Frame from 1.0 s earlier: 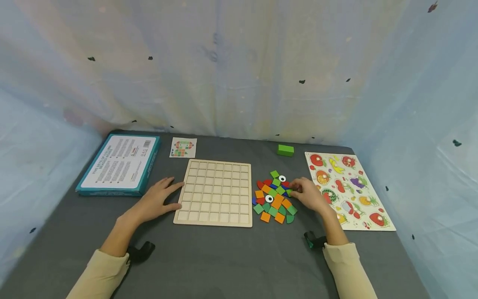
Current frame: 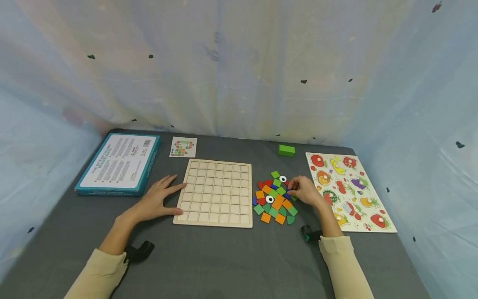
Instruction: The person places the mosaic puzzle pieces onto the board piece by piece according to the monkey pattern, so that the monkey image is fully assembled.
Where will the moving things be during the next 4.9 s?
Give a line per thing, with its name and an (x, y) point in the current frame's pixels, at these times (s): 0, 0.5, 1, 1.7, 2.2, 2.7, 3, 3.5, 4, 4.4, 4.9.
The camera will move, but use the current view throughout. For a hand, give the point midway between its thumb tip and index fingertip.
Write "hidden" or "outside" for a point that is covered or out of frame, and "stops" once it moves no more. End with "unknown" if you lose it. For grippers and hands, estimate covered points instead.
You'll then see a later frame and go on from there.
blue semicircle tile: (288, 189) (273, 177) (254, 176) (244, 184) stops
orange square tile: (278, 202) (278, 202) (278, 202) (278, 202) (278, 202) (278, 202) (278, 202) (278, 202) (278, 202) (279, 199) (273, 191)
right hand: (286, 192) (269, 176) (251, 175) (240, 181) (241, 187) (237, 196) (237, 195) (250, 190) (283, 193) (275, 199) (269, 190)

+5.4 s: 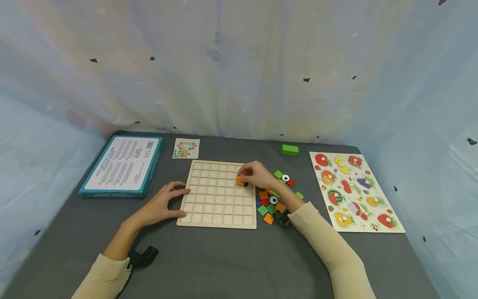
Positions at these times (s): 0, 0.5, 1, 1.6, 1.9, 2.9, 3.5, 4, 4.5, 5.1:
red quarter-circle tile: (291, 183) (291, 183) (291, 183) (291, 183) (291, 183) (290, 182) (285, 174) (244, 173) (240, 177) (239, 177)
right hand: (237, 178) (234, 179) (233, 191) (261, 184) (284, 177) (288, 183) (278, 173) (241, 169) (234, 173) (236, 177)

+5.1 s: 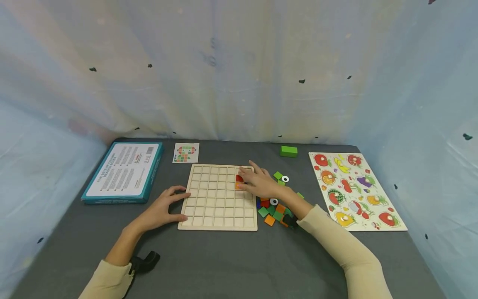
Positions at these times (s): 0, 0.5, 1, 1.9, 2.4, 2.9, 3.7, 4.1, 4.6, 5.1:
red quarter-circle tile: (271, 185) (271, 185) (271, 185) (271, 185) (271, 184) (270, 183) (240, 193) stops
right hand: (236, 179) (234, 186) (250, 183) (268, 185) (270, 186) (266, 186) (238, 191) (240, 190) (234, 208) unknown

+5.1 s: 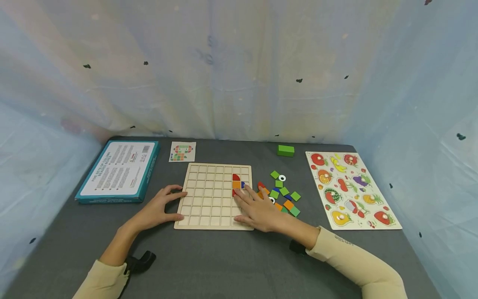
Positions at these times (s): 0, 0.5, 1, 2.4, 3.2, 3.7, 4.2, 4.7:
dark green square tile: (295, 212) (295, 212) hidden (290, 200) (227, 191) stops

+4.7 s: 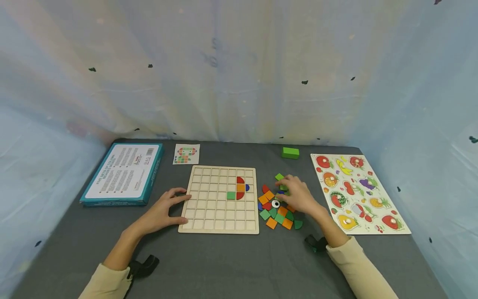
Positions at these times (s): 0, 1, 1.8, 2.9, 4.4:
round white eye tile: (287, 181) (287, 181) (284, 175) (230, 186) (231, 188)
right hand: (272, 193) (291, 190) (279, 176) (225, 186) (239, 188)

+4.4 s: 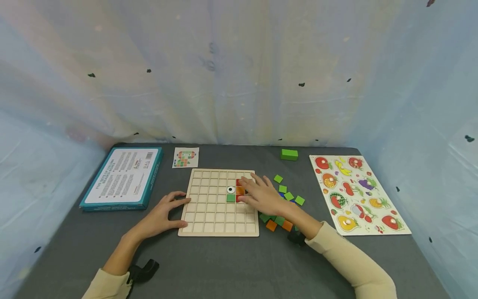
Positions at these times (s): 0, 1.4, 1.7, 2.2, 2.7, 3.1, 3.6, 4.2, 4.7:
light green square tile: (278, 179) (232, 180) stops
light green square tile: (282, 189) (282, 189) (282, 189) (282, 189) (280, 186) (246, 176) (223, 180) stops
right hand: (238, 190) (229, 178) (227, 178) (265, 179) (275, 188) (243, 175) (218, 179) (222, 176) (285, 193)

